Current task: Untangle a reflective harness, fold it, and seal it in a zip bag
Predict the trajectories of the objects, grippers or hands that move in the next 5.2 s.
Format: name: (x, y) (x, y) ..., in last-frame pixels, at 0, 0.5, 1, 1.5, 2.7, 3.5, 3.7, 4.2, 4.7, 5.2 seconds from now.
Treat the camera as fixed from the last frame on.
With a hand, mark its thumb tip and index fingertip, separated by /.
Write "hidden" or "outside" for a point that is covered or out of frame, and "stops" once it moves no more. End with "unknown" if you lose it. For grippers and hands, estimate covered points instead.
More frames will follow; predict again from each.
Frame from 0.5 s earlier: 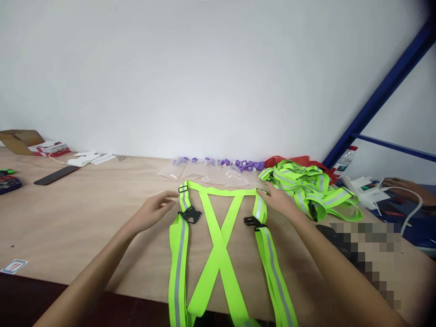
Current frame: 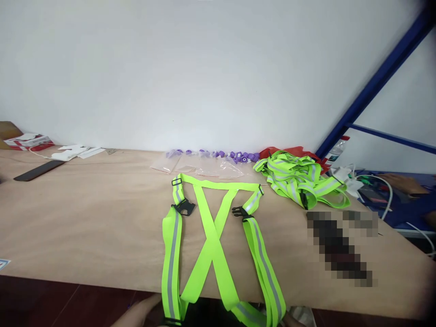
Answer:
neon green reflective harness: (213, 239) (221, 253) (205, 252) (154, 242) (233, 195) hidden hidden (213, 207) (212, 206) (208, 208)

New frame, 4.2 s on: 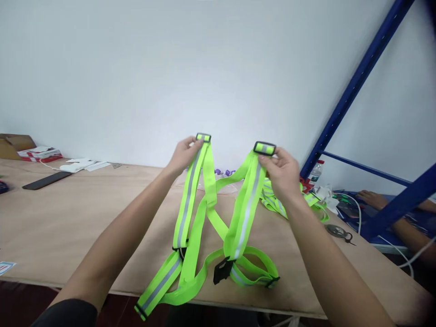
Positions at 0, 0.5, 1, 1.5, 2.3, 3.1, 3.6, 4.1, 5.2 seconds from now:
neon green reflective harness: (211, 209) (209, 218) (206, 217) (207, 221) (206, 220) (209, 223) stops
left hand: (206, 139)/(203, 148) (209, 174)/(206, 177) (192, 197)/(194, 197) (153, 272)/(155, 251) (148, 258)/(155, 239) (134, 253)/(147, 237) (175, 239)/(184, 238) (177, 240)/(181, 235) (192, 250)/(192, 235)
right hand: (256, 157)/(259, 152) (228, 172)/(229, 177) (236, 197)/(233, 194) (270, 254)/(264, 237) (271, 254)/(264, 237) (285, 270)/(274, 254) (256, 251)/(249, 236) (247, 258)/(241, 246) (243, 252)/(241, 236)

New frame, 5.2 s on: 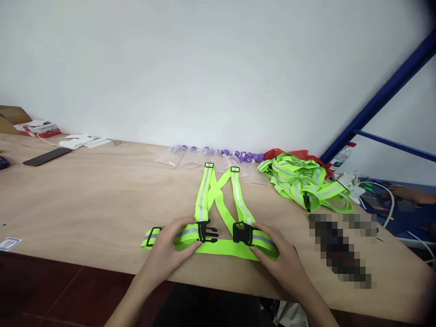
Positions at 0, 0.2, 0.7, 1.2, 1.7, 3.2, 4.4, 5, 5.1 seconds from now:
left hand: (198, 240)/(197, 223) (205, 244)/(203, 229) (208, 244)/(207, 230) (210, 246)/(209, 232) (215, 248)/(211, 236) (168, 247)/(178, 229) (165, 249)/(177, 230) (161, 244)/(171, 229) (159, 245)/(168, 230)
right hand: (253, 243)/(252, 225) (250, 246)/(249, 227) (251, 250)/(249, 230) (251, 251)/(247, 231) (247, 251)/(243, 231) (290, 268)/(281, 249) (289, 272)/(275, 251) (294, 269)/(281, 249) (294, 270)/(281, 251)

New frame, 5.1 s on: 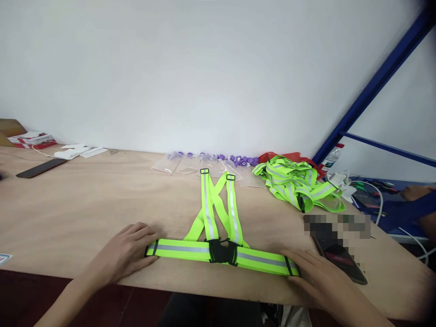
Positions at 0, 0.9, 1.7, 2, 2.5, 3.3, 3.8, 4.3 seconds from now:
left hand: (155, 253)/(164, 237) (156, 260)/(166, 240) (211, 285)/(215, 247) (206, 289)/(212, 249) (255, 306)/(261, 267) (257, 306)/(255, 266) (256, 305)/(254, 265) (258, 308)/(253, 266)
right hand: (291, 272)/(278, 253) (292, 279)/(280, 257) (248, 283)/(243, 251) (255, 287)/(249, 256) (271, 262)/(260, 243) (231, 223)/(228, 210) (224, 206)/(226, 190) (223, 195)/(228, 184)

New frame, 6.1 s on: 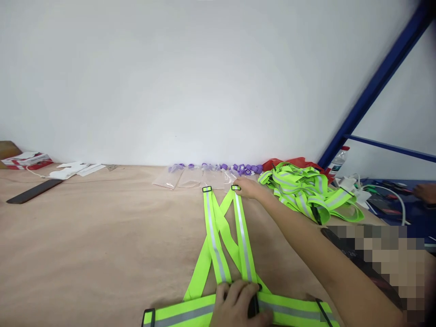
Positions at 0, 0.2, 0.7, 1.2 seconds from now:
left hand: (257, 309)/(260, 290) (257, 321)/(260, 289) (248, 325)/(260, 284) outside/(263, 289)

